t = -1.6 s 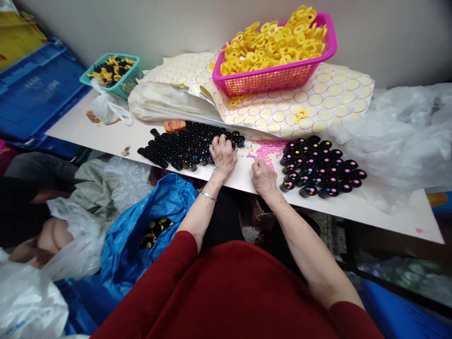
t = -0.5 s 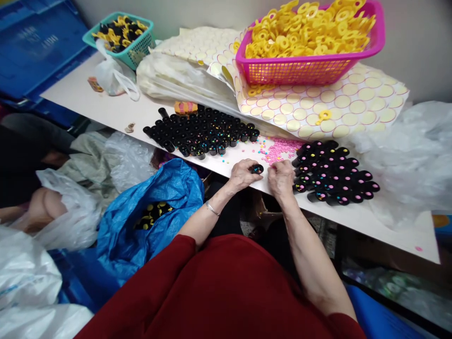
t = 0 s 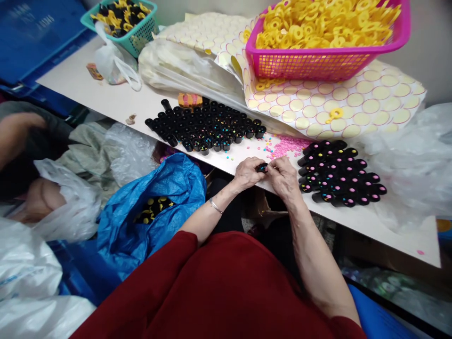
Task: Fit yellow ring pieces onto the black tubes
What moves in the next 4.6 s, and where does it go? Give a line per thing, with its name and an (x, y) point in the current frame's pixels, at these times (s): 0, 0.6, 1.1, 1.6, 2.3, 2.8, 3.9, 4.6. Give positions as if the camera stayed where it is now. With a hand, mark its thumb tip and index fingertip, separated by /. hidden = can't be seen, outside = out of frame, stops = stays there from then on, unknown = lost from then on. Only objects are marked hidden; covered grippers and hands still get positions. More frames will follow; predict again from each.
black tube with colored dots: (261, 168) (262, 169) (261, 168) (266, 169) (299, 174) stops
left hand: (265, 173)/(267, 167) (264, 173)/(267, 169) (263, 173)/(266, 168) (266, 171)/(269, 170) (280, 165)/(289, 162) (258, 137)/(261, 136) (238, 139)/(242, 134) (254, 168)/(257, 160)
right hand: (270, 166)/(269, 171) (269, 164)/(269, 168) (268, 166)/(270, 165) (275, 165)/(271, 169) (274, 182)/(269, 175) (280, 173)/(275, 172) (265, 171)/(263, 170) (265, 170)/(261, 170)

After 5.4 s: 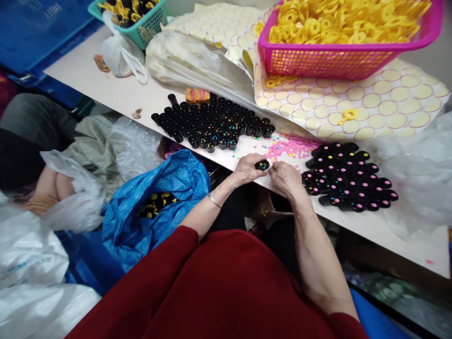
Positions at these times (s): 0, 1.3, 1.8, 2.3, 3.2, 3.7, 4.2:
black tube with colored dots: (262, 165) (261, 166) (259, 166) (275, 169) (303, 178) stops
left hand: (265, 173)/(268, 162) (264, 171)/(267, 164) (261, 171)/(266, 166) (271, 174)/(271, 173) (235, 144)/(237, 145) (261, 164)/(260, 147) (268, 165)/(262, 143)
right hand: (271, 169)/(270, 172) (275, 166)/(271, 168) (268, 164)/(263, 166) (279, 175)/(277, 172) (272, 162)/(266, 161) (271, 159)/(267, 160) (265, 162)/(260, 160)

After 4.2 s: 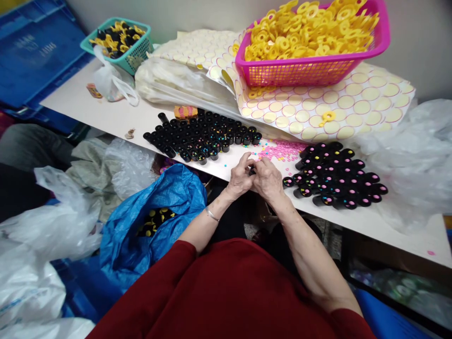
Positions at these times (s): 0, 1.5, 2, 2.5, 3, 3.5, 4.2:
black tube with colored dots: (251, 169) (255, 171) (283, 170) stops
black tube with colored dots: hidden hidden hidden hidden (250, 165) (254, 174) (257, 176)
left hand: (259, 172)/(251, 152) (237, 154)/(240, 154) (240, 144)/(243, 145) (248, 140)/(251, 139) (252, 168)/(253, 160) (257, 179)/(261, 169) (260, 183)/(261, 171)
right hand: (256, 170)/(251, 168) (249, 175)/(255, 164) (272, 172)/(271, 163) (257, 162)/(253, 160) (264, 173)/(259, 172) (259, 172)/(257, 175) (269, 186)/(265, 190)

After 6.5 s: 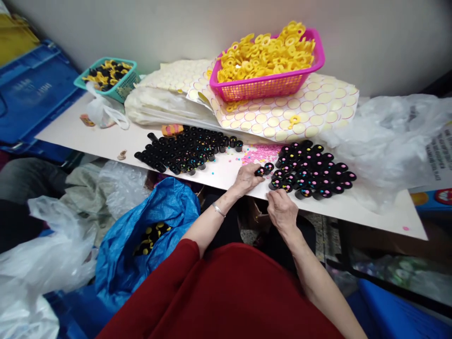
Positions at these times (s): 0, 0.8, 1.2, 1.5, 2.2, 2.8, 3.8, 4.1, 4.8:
black tube with colored dots: (259, 171) (268, 168) stops
black tube with colored dots: hidden hidden hidden (232, 168) (247, 177) (248, 179) (255, 179) (266, 179) (267, 178)
left hand: (265, 177)/(261, 174) (225, 147)/(224, 146) (229, 150)/(226, 146) (236, 172)/(233, 165) (251, 183)/(248, 173) (251, 184)/(251, 179) (259, 185)/(255, 177) (266, 183)/(264, 175) (214, 157)/(217, 154)
right hand: (270, 194)/(267, 195) (255, 182)/(250, 182) (251, 171)/(247, 170) (250, 168)/(249, 168) (258, 183)/(257, 184) (255, 177)/(252, 179) (258, 193)/(256, 192) (257, 198)/(253, 196) (247, 176)/(243, 173)

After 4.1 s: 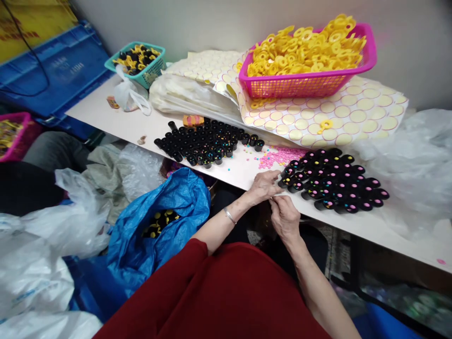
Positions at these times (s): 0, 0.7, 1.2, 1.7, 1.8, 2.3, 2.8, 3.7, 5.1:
black tube with colored dots: hidden hidden (253, 174) (268, 182) (268, 182) (268, 182) (268, 183) (269, 183) (278, 173)
left hand: (284, 186)/(282, 178) (232, 153)/(235, 150) (256, 179)/(257, 168) (271, 189)/(273, 176) (271, 190)/(273, 177) (272, 190)/(273, 179) (273, 190)/(273, 179) (272, 189)/(275, 180) (264, 160)/(269, 153)
right hand: (272, 200)/(268, 198) (263, 176)/(259, 172) (270, 189)/(264, 188) (282, 192)/(278, 195) (281, 192)/(277, 196) (286, 194)/(282, 197) (289, 197)/(287, 199) (279, 184)/(275, 184) (281, 199)/(278, 199)

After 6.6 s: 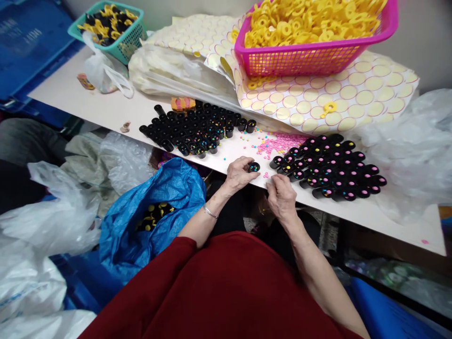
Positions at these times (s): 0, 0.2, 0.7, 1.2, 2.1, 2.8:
black tube with colored dots: (253, 167) (254, 169) (257, 171) (254, 172) (286, 180) (286, 180)
left hand: (258, 173)/(255, 162) (257, 175)/(257, 167) (259, 177)/(260, 169) (254, 175)/(258, 170) (274, 178)/(274, 167) (257, 127)/(255, 122)
right hand: (269, 183)/(266, 177) (269, 178)/(265, 178) (269, 173)/(266, 175) (262, 170)/(256, 174) (289, 191)/(294, 183) (268, 183)/(263, 180)

